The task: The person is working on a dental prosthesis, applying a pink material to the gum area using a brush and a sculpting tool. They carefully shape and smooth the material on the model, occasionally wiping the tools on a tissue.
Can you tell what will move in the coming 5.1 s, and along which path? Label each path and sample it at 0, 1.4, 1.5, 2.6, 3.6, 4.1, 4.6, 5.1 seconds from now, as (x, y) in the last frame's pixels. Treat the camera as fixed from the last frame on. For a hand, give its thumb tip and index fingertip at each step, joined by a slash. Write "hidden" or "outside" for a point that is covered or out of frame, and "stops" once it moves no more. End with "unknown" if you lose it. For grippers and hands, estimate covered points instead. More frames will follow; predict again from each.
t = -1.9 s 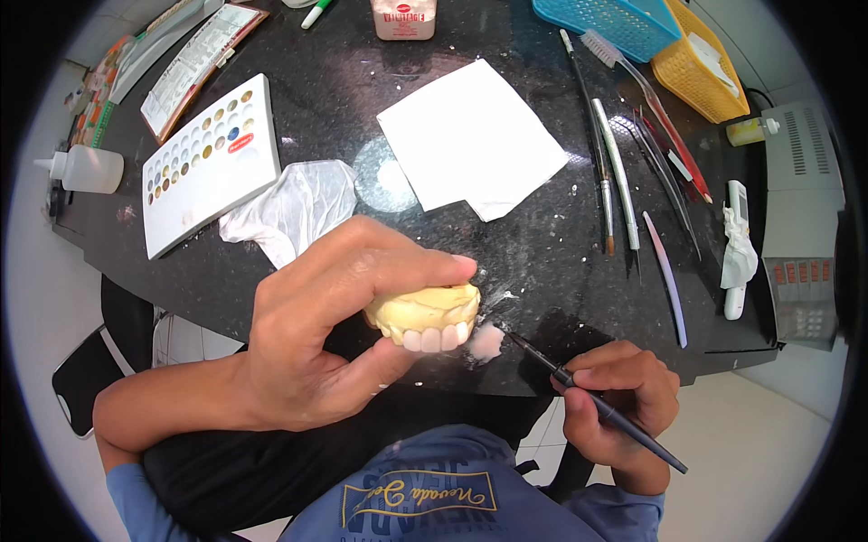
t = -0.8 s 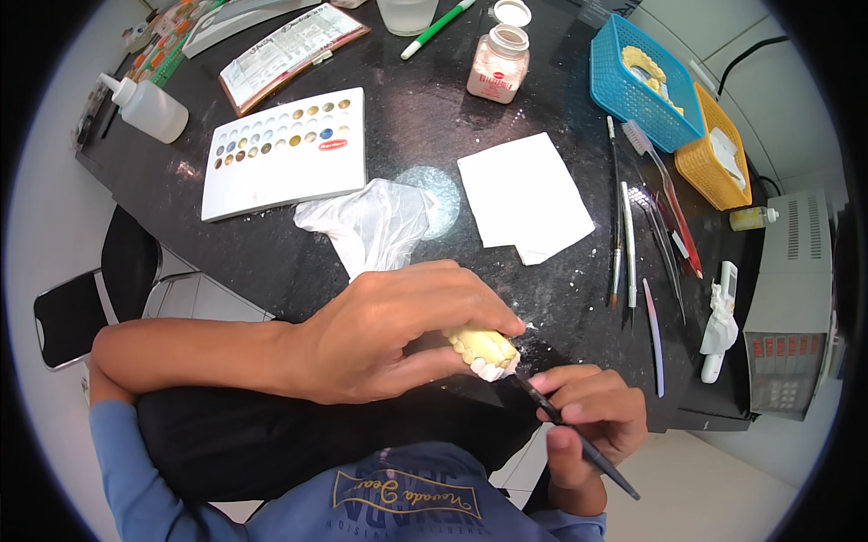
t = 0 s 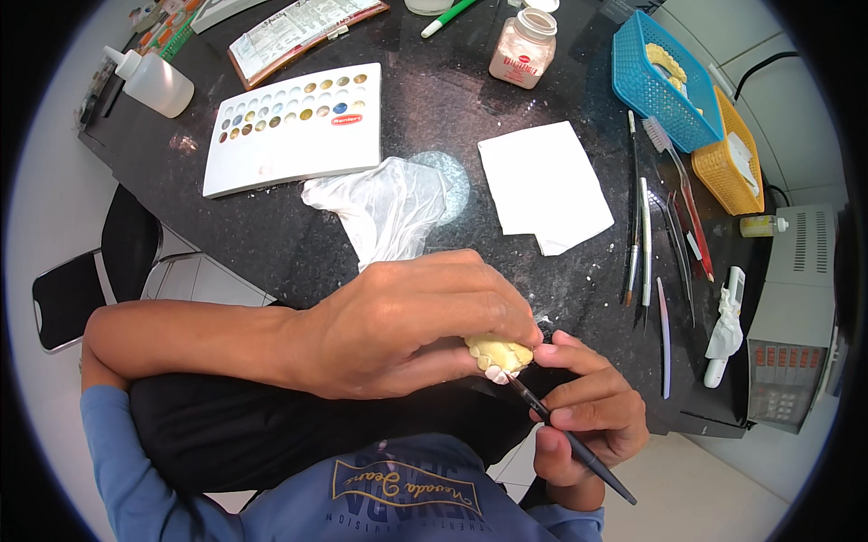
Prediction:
yellow dental model with teeth: hidden (498, 359) (498, 359) hidden (497, 364) (492, 357) (506, 342) (529, 316)
black-handled brush: (570, 438) (567, 437) (567, 437) (570, 436) (568, 434) (563, 441) (604, 383) (631, 357)
right hand: (528, 422)/(558, 410) (526, 423)/(556, 414) (526, 423)/(556, 414) (523, 424)/(557, 412) (523, 426)/(555, 411) (516, 432)/(560, 421) (530, 377)/(581, 353) (559, 338)/(598, 330)

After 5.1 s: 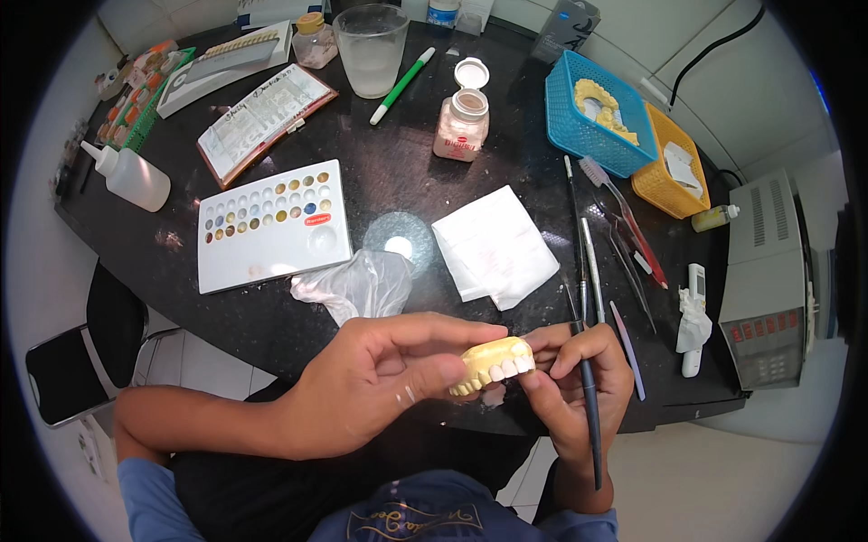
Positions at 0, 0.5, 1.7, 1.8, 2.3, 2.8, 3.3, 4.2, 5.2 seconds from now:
yellow dental model with teeth: (492, 364) (480, 344) (477, 348) stops
black-handled brush: (587, 379) (596, 399) (553, 433) (551, 436) (544, 435) (545, 435) (543, 436) (552, 435) (553, 434)
left hand: (471, 379)/(489, 332) (458, 348)/(475, 312) (463, 375)/(474, 311) (464, 377)/(472, 313) (465, 375)/(472, 315) (462, 377)/(470, 314) (464, 377)/(469, 314) (467, 376)/(470, 318) (462, 384)/(468, 318)
right hand: (523, 376)/(554, 363) (602, 426)/(596, 371) (537, 451)/(568, 442) (534, 451)/(564, 443) (529, 449)/(556, 444) (530, 450)/(557, 444) (531, 453)/(558, 444) (542, 452)/(568, 439) (542, 453)/(570, 439)

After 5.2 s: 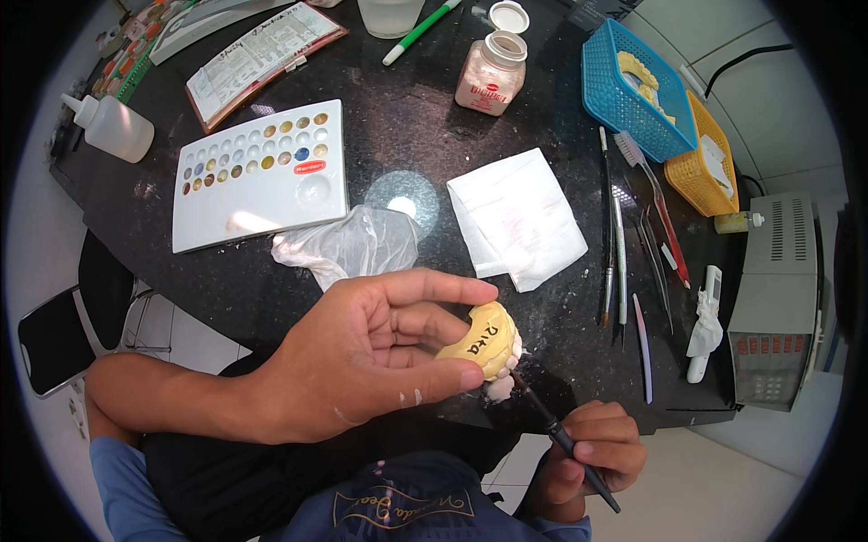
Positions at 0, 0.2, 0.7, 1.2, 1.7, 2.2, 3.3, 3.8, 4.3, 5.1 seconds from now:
black-handled brush: (562, 438) (559, 439) (560, 440) (564, 437) (558, 439) (557, 441) (614, 422) (595, 426) (576, 435) (586, 436)
left hand: (471, 380)/(482, 298) (470, 378)/(483, 299) (467, 381)/(483, 299) (470, 371)/(483, 301) (473, 366)/(482, 302) (473, 368)/(482, 304) (471, 368)/(486, 298) (469, 371)/(481, 295) (473, 372)/(468, 278) (472, 376)/(475, 286)
right hand: (547, 458)/(579, 445) (545, 458)/(576, 445) (544, 459)/(576, 445) (548, 459)/(581, 448) (540, 455)/(575, 448) (536, 456)/(571, 448) (607, 454)/(629, 420) (584, 424)/(597, 405) (558, 426)/(569, 417) (567, 445)/(588, 430)

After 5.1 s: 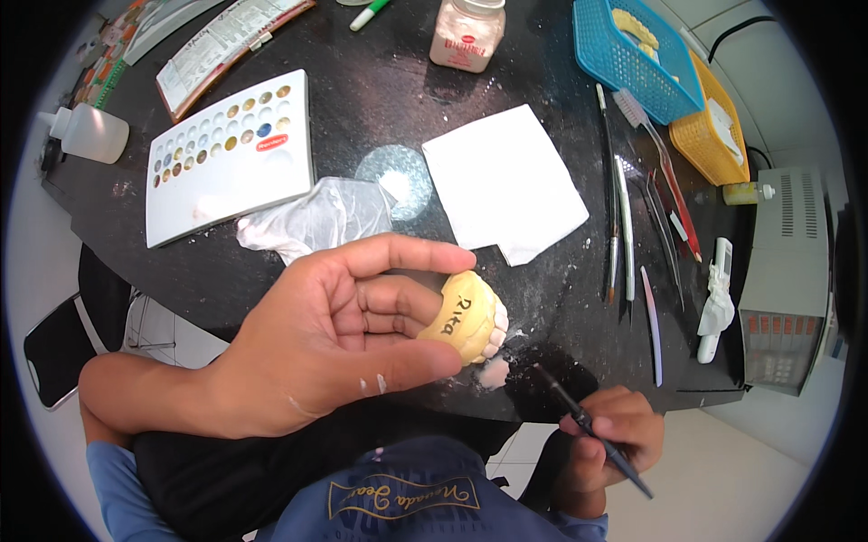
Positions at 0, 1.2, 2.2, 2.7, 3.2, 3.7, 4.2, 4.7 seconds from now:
yellow dental model with teeth: (469, 318) hidden hidden (468, 318) (471, 318) (472, 313) (477, 318) (482, 364)
black-handled brush: (590, 427) (546, 423) (545, 422) (546, 422) (602, 429) hidden outside (509, 194)
right hand: (569, 437)/(591, 421) (520, 433)/(556, 432) (518, 434)/(554, 432) (518, 434)/(554, 430) (566, 444)/(605, 436) unknown

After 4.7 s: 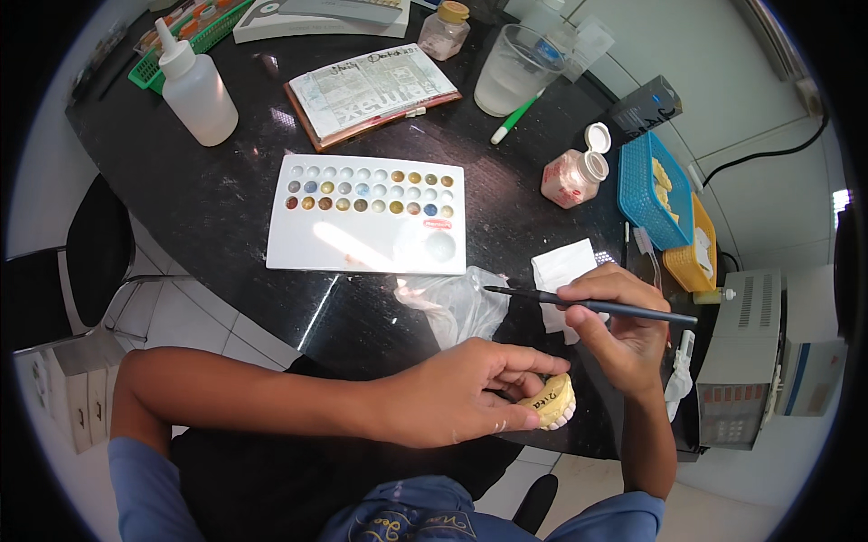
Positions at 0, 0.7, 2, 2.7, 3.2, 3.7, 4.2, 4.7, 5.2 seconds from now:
yellow dental model with teeth: (551, 402) (541, 397) stops
black-handled brush: (591, 305) (600, 307) (578, 459) stops
left hand: (535, 422)/(564, 368) (526, 419)/(545, 362) (533, 418)/(532, 357) (534, 416)/(532, 358) unknown
right hand: (570, 314)/(567, 294) (578, 311)/(577, 298) (562, 468)/(587, 464) stops

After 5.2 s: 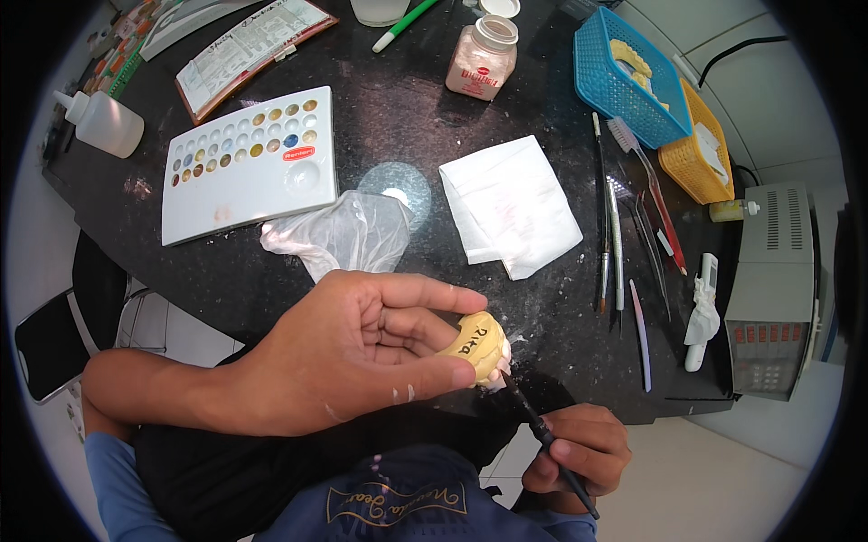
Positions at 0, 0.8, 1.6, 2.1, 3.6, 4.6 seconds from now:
yellow dental model with teeth: (477, 348) (477, 348) (478, 323) (490, 327) (477, 362) (476, 358)
black-handled brush: (547, 439) (550, 440) (572, 404) (555, 399) (575, 354) (569, 352)
left hand: (463, 374)/(472, 308) (462, 368)/(476, 303) (456, 360)/(473, 278) (475, 367)/(497, 272) (458, 406)/(479, 345) (455, 403)/(473, 342)
right hand: (522, 449)/(552, 445) (532, 449)/(555, 441) (492, 412)/(542, 393) (469, 378)/(525, 388) (517, 365)/(535, 362) (512, 362)/(528, 357)

